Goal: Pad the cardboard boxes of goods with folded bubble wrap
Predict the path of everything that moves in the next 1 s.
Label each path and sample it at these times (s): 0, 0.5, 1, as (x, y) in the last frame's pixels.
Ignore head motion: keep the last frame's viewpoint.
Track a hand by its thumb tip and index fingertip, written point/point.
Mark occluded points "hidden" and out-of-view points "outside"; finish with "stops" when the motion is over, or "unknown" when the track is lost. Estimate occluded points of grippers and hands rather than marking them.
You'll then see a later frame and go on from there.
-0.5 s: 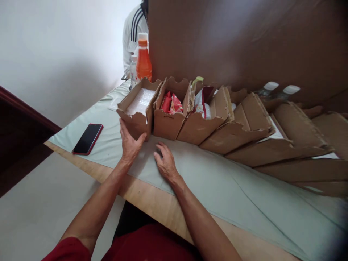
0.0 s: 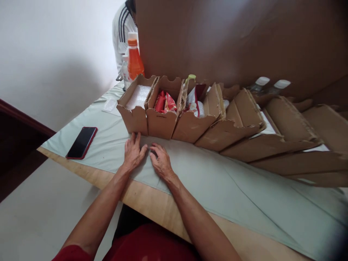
left hand: (145, 145)/(139, 134) (146, 151)/(142, 138) (146, 170)/(144, 156)
right hand: (151, 153)/(146, 148) (143, 174)/(145, 161) (191, 226)/(187, 212)

